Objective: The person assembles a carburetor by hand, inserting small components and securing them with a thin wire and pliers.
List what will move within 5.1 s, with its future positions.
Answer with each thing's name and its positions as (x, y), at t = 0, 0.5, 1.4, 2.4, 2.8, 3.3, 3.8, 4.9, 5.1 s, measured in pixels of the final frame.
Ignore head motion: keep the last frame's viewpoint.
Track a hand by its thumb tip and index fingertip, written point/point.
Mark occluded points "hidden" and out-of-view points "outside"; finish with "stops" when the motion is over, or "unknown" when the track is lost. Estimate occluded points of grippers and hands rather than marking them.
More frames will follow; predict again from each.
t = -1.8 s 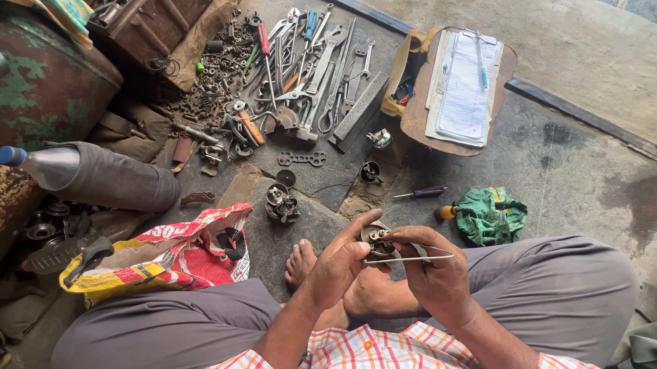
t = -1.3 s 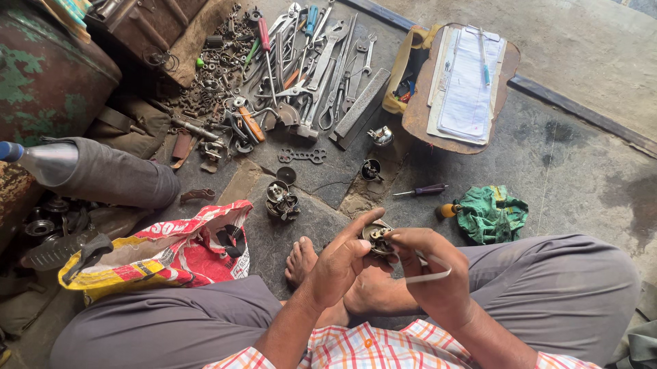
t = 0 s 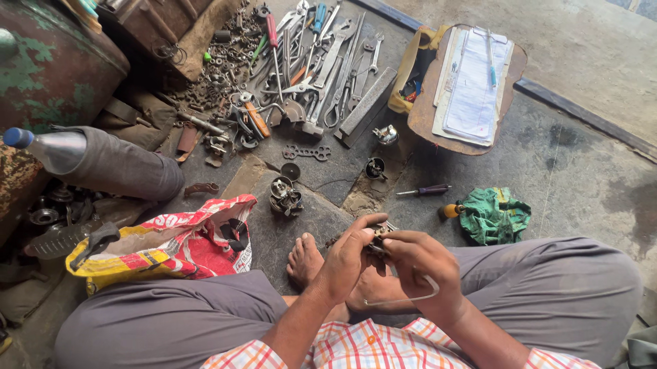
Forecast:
round metal bell-like housing with brass-toned interior: (379, 239) (382, 240) (382, 239) (383, 240) (383, 239) (383, 241) (381, 241) (384, 242) (385, 257)
bent thin metal wire tool: (419, 297) (426, 292) (408, 275) (432, 247) (424, 267) (431, 265) (420, 281) (449, 257) (466, 197)
left hand: (366, 232)/(388, 218) (370, 233)/(389, 217) (373, 230)/(382, 211) (367, 230)/(386, 215) (366, 228)/(386, 215) (365, 228)/(387, 217) (361, 226)/(389, 220) (365, 232)/(391, 219) (369, 245)/(392, 231)
right hand: (395, 253)/(388, 241) (398, 250)/(397, 243) (394, 252)/(392, 242) (404, 245)/(406, 237) (400, 247)/(403, 239) (401, 246)/(405, 237) (393, 250)/(396, 243) (416, 244)/(423, 237) (437, 232)/(430, 223)

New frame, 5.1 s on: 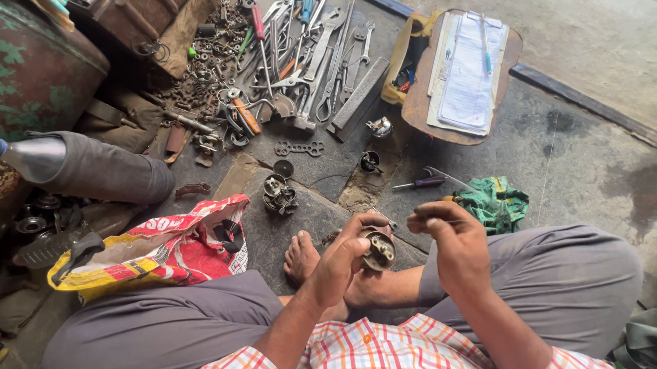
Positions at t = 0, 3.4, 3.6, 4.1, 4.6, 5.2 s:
round metal bell-like housing with brass-toned interior: (378, 250) hidden hidden (260, 233) stops
round dark metal housing with gears: (332, 238) (332, 238) (332, 238) (332, 238) (336, 233) (355, 203)
bent thin metal wire tool: (457, 184) hidden hidden (414, 183) (412, 184) (396, 198)
left hand: (361, 239)/(384, 223) (295, 176)/(291, 163) (288, 188)/(283, 175) (308, 228)/(302, 214) (335, 250)/(331, 228) (361, 230)/(346, 189)
right hand: (430, 221)/(422, 213) (395, 164)/(391, 159) (383, 187)/(380, 183) (399, 199)/(395, 192) (398, 200)/(393, 192) (369, 232)/(368, 212)

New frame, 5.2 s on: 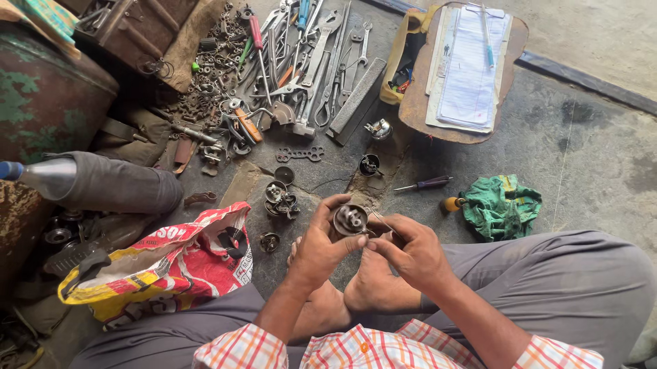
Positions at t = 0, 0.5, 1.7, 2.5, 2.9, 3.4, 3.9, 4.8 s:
round dark metal housing with gears: (350, 219) (351, 236) (351, 236) (355, 261) (359, 269) (364, 277) (367, 283) (365, 282)
bent thin metal wire tool: (401, 207) (383, 222) (379, 246) (439, 204) (434, 208) (430, 211) (413, 223) (393, 281)
left hand: (364, 240)/(350, 199) (374, 248)/(360, 220) (373, 244)/(363, 233) (354, 279)/(361, 236) (356, 267)/(368, 244) (355, 267)/(371, 256) (371, 266)/(376, 272) (351, 256)/(377, 261)
right hand: (372, 242)/(372, 221) (382, 247)/(375, 246) (379, 259)/(375, 250) (414, 242)/(411, 235) (414, 250)/(408, 243) (411, 252)/(409, 251) (398, 261)/(388, 255) (389, 289)/(386, 276)

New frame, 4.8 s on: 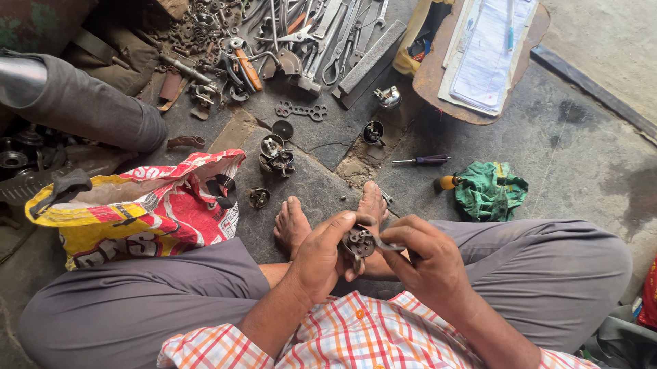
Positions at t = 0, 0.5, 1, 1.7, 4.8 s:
bent thin metal wire tool: (388, 244) (358, 283) (360, 291) (383, 259) hidden
left hand: (347, 216)/(371, 224) (357, 226)/(379, 229) (359, 221)/(378, 222) (350, 214)/(375, 229) unknown
right hand: (383, 251)/(381, 238) (378, 272)/(371, 255) (384, 280)/(372, 261) (385, 264)/(382, 250) unknown

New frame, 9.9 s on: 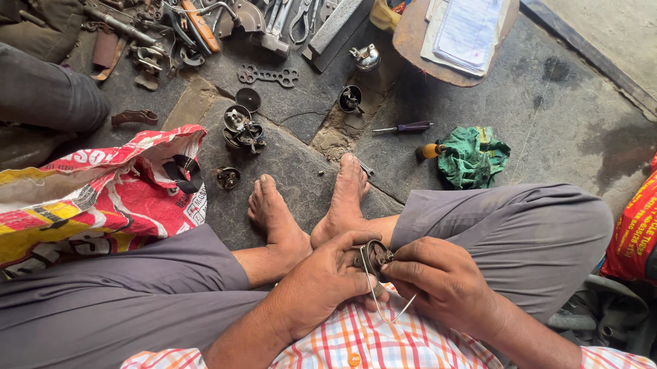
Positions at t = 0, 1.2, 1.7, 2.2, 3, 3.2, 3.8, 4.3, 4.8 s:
left hand: (374, 282)/(382, 241) (380, 303)/(387, 236) (380, 301)/(384, 236) (380, 302)/(383, 236) (380, 302)/(384, 235) (378, 302)/(382, 236) (382, 306)/(390, 238) stops
right hand: (392, 287)/(387, 268) (390, 293)/(392, 266) (391, 281)/(390, 265) (390, 283)/(393, 265) (394, 291)/(392, 266) (392, 283)/(394, 264) (396, 294)/(396, 272) (395, 300)/(396, 266) (390, 298)/(397, 272)

